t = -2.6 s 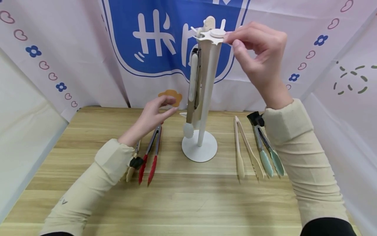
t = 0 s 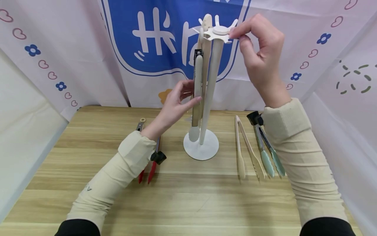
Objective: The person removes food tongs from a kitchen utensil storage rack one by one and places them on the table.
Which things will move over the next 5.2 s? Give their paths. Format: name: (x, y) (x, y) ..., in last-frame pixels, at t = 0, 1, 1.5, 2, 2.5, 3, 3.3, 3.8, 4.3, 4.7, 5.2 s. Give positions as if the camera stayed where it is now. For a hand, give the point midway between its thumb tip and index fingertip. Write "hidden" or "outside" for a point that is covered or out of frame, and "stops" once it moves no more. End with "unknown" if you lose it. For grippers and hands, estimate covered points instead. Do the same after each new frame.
steel tongs with white tips: (197, 88) (197, 90) (194, 87) (186, 86) (169, 85) (155, 84) (145, 85) (129, 83) (117, 85) (105, 89) (99, 96)
left hand: (192, 91) (192, 93) (190, 90) (182, 90) (167, 87) (153, 86) (143, 86) (130, 85) (117, 86) (107, 90) (98, 94)

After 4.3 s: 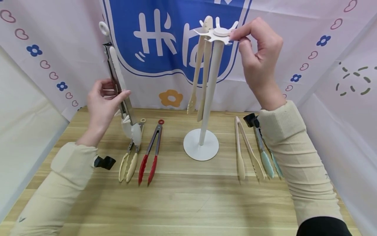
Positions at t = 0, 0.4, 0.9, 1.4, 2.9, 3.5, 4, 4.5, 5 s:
steel tongs with white tips: (118, 85) (107, 89) (100, 96) (99, 108) (107, 141) (111, 146) (114, 148) stops
left hand: (118, 87) (108, 90) (100, 94) (96, 101) (107, 131) (112, 135) (115, 138) stops

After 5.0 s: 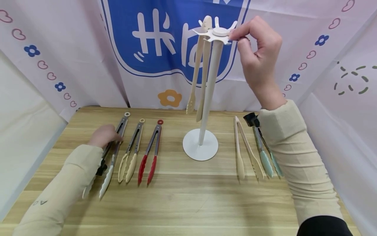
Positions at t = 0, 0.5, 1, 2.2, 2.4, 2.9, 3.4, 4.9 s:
left hand: (115, 140) (129, 128) (153, 113) (186, 85) (190, 83) (195, 80) stops
right hand: (234, 36) (233, 37) (232, 36) (218, 42) stops

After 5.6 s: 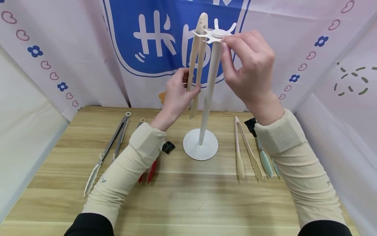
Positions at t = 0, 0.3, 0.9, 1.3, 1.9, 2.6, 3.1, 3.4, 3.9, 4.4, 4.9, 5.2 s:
beige plastic tongs: (196, 66) (194, 64) (192, 64) (192, 64) (192, 63) (189, 61) (183, 61) (177, 63) (161, 63) (145, 63) (129, 75) (122, 78)
left hand: (192, 79) (190, 77) (187, 77) (187, 77) (187, 77) (183, 73) (179, 72) (173, 75) (157, 74) (142, 76) (126, 85) (120, 88)

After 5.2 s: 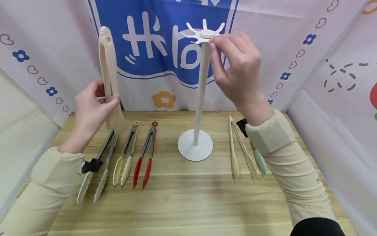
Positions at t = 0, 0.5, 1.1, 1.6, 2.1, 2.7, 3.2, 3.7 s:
beige plastic tongs: (110, 80) (96, 88) (88, 102) (86, 113) (86, 125) (85, 136) (89, 141) (90, 144)
left hand: (109, 91) (95, 95) (85, 104) (86, 114) (87, 122) (86, 136) (88, 141) (89, 144)

